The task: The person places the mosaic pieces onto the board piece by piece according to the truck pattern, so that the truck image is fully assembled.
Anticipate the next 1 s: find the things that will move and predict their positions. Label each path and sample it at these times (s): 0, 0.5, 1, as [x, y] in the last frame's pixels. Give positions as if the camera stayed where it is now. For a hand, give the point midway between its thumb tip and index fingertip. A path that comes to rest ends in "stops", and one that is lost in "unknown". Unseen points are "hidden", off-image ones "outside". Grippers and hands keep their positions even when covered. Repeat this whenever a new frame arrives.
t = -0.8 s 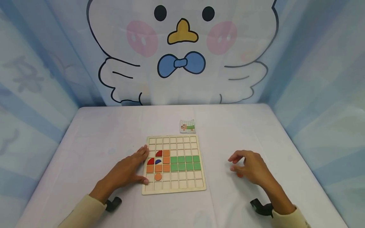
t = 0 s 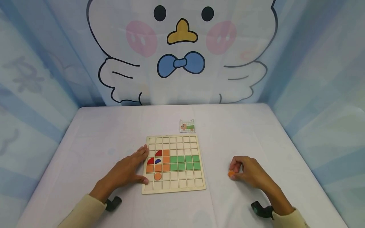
round orange mosaic piece: [232, 174] [200, 171] [189, 173]
right hand: [231, 173] [200, 169] [190, 172]

